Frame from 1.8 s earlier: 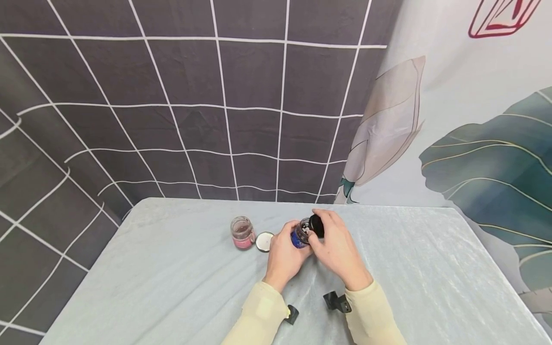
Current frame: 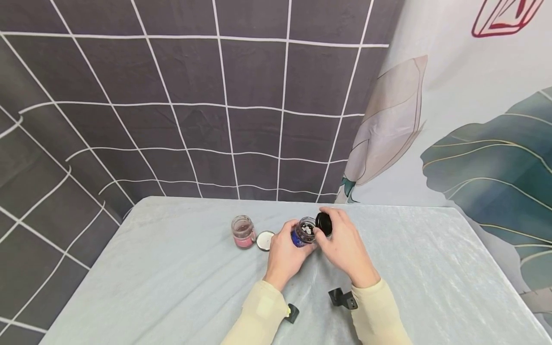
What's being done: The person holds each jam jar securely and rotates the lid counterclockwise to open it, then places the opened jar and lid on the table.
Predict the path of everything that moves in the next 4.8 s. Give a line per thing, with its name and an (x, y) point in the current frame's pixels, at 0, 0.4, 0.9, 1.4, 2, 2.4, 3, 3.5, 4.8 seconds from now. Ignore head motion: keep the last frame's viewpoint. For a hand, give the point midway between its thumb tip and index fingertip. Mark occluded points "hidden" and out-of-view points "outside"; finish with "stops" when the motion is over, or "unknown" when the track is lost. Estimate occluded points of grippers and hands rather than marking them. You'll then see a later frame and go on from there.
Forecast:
right hand: (323, 220) (325, 219) (328, 218) (329, 219) (331, 224) (331, 225) (330, 227) (329, 229) (328, 233)

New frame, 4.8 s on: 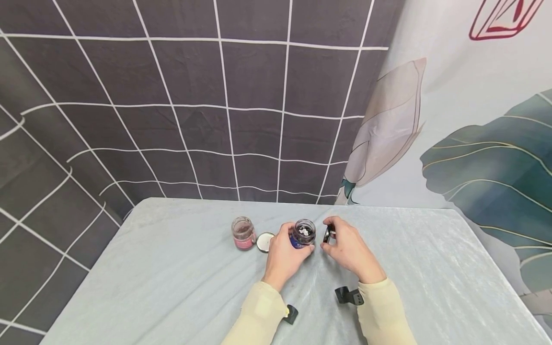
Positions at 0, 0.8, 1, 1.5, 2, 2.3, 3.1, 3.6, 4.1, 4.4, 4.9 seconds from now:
black jar lid with white lining: (329, 234) (327, 237) (327, 238) (326, 239) (325, 240) (325, 240) (324, 243) stops
right hand: (329, 234) (329, 236) (329, 237) (329, 238) (329, 239) (327, 239) (327, 243) stops

